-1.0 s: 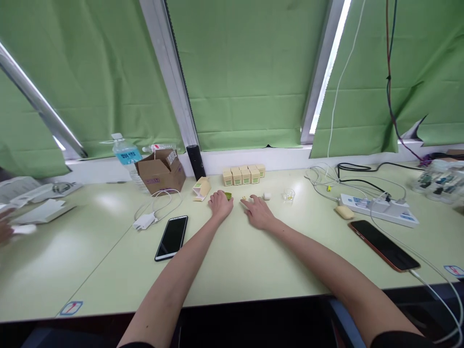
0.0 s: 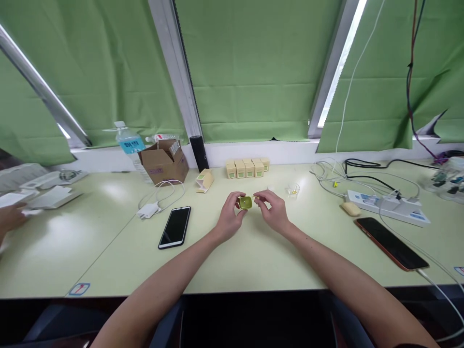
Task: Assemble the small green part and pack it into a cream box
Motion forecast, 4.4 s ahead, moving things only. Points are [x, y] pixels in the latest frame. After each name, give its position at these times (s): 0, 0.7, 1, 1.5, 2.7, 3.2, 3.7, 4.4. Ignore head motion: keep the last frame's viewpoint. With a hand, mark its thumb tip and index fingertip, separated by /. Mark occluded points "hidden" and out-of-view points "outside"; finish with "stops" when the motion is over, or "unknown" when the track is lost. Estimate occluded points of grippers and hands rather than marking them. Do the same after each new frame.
left hand: [244, 210]/[246, 197] [248, 211]/[247, 199] [249, 212]/[248, 200] [249, 213]/[250, 200] [242, 202]/[244, 202] [245, 202]/[244, 207] [240, 207]/[240, 194] [248, 209]/[249, 197]
right hand: [256, 199]/[253, 198] [256, 203]/[250, 206] [256, 204]/[250, 207] [256, 205]/[252, 211] [253, 205]/[252, 195] [252, 207]/[251, 198] [254, 204]/[251, 192] [253, 209]/[244, 204]

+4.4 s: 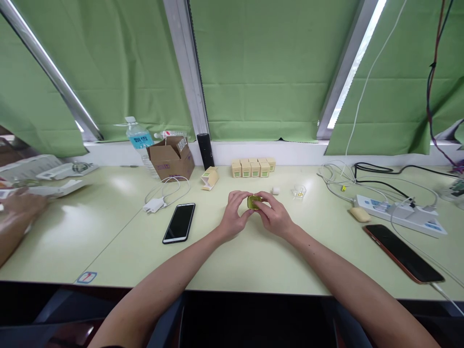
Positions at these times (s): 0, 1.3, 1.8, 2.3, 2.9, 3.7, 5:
small white plastic insert: [276, 191] hidden [274, 191] [270, 187] [260, 202] stops
left hand: [253, 208]/[254, 196] [248, 204]/[245, 193] [251, 209]/[247, 198] [249, 206]/[247, 195] [252, 208]/[253, 194] [254, 211]/[256, 199] [255, 211]/[256, 198]
right hand: [258, 209]/[249, 203] [261, 203]/[259, 189] [278, 194]/[277, 182] [266, 188]/[270, 185] [259, 202]/[256, 200] stops

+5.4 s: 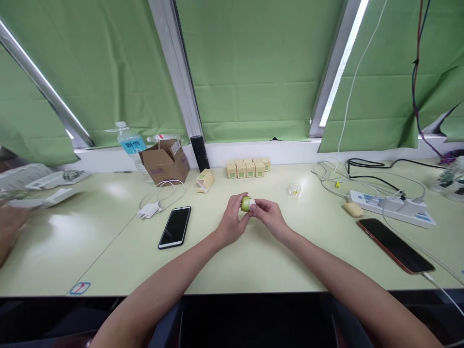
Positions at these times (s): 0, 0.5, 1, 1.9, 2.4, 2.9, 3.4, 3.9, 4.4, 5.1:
small green plastic shell: [245, 204] [243, 204] [243, 207] [245, 204] [244, 205] [244, 205] [244, 206] [245, 205] [247, 202] [235, 194]
small white plastic insert: [252, 204] [248, 206] [248, 208] [250, 207] [249, 207] [248, 207] [247, 206] [248, 206] [251, 203] [239, 194]
left hand: [251, 211]/[249, 195] [253, 206]/[251, 195] [253, 209]/[252, 198] [253, 208]/[251, 196] [252, 208]/[250, 197] [250, 211]/[249, 198] [255, 208]/[254, 199] [251, 208]/[254, 202] [248, 206]/[256, 198] [237, 198]/[236, 189]
right hand: [250, 205]/[247, 205] [254, 210]/[247, 204] [253, 211]/[244, 203] [255, 210]/[246, 202] [253, 212]/[245, 204] [253, 212]/[244, 203] [254, 211]/[247, 197] [252, 211]/[247, 197] [253, 208]/[250, 193] [283, 193]/[288, 186]

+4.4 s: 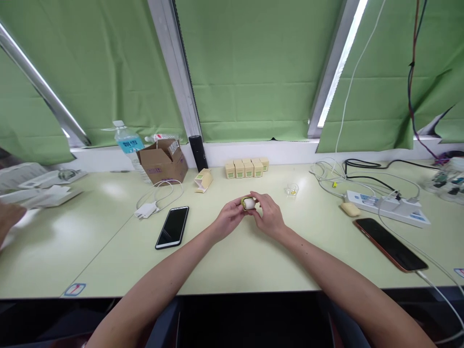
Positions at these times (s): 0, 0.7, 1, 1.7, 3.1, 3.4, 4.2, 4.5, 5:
small green plastic shell: [245, 202] [232, 195] [230, 193] [241, 201] [245, 210] stops
small white plastic insert: [249, 203] [237, 194] [235, 195] hidden hidden hidden hidden hidden hidden
clear plastic base: [291, 189] [289, 190] [275, 191] [246, 213] [248, 217] [245, 212] stops
small cream cardboard box: [203, 180] [203, 180] [203, 180] [203, 180] [203, 180] [203, 180] [203, 180] [204, 176] [221, 170]
left hand: [246, 206]/[254, 198] [235, 197]/[234, 189] [236, 196]/[232, 187] [240, 207]/[245, 195] [248, 217]/[245, 200] [244, 212]/[243, 201] [228, 194]/[225, 185] [208, 181]/[195, 172] [218, 179]/[213, 169]
right hand: [251, 207]/[248, 193] [281, 193]/[286, 186] [274, 192]/[269, 186] [249, 221]/[248, 208] [247, 222]/[248, 206] [250, 215]/[248, 203] [255, 212]/[253, 206] [255, 212]/[252, 208] [257, 207]/[254, 196]

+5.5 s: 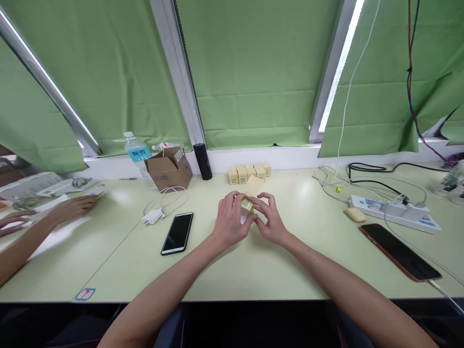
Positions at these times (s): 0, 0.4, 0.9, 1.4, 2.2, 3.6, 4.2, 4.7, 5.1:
small cream cardboard box: [250, 193] [250, 202] [249, 202] [254, 197] [249, 198] [249, 198] [247, 198] [229, 198] [233, 203]
left hand: [252, 212]/[248, 198] [246, 214]/[248, 200] [246, 212]/[247, 201] [249, 222]/[250, 196] [246, 211]/[242, 202] [247, 211]/[243, 205] [250, 215]/[243, 207] [231, 201]/[220, 192] [232, 208]/[226, 194]
right hand: [253, 215]/[248, 197] [257, 214]/[253, 199] [254, 214]/[251, 201] [258, 207]/[258, 194] [255, 217]/[251, 200] [254, 215]/[251, 203] [252, 216]/[247, 205] [254, 216]/[253, 195] [254, 219]/[252, 204]

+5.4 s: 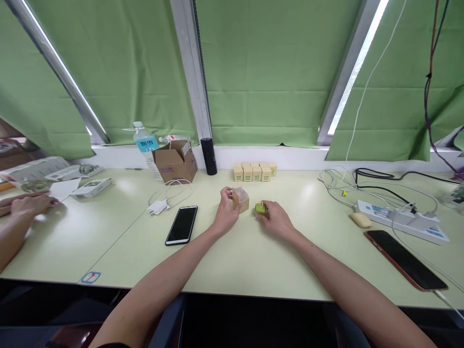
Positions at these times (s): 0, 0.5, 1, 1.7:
small green plastic shell: [260, 208] [269, 201] [263, 204] [257, 209]
clear plastic base: [260, 214] [262, 204] [260, 209] hidden
small cream cardboard box: [241, 200] [257, 214] stops
left hand: [241, 204]/[232, 190] [253, 217]/[259, 207] [253, 216]/[252, 209] [253, 217]/[251, 209]
right hand: [260, 216]/[259, 206] [263, 209]/[265, 194] [262, 212]/[260, 199] [263, 208]/[257, 211]

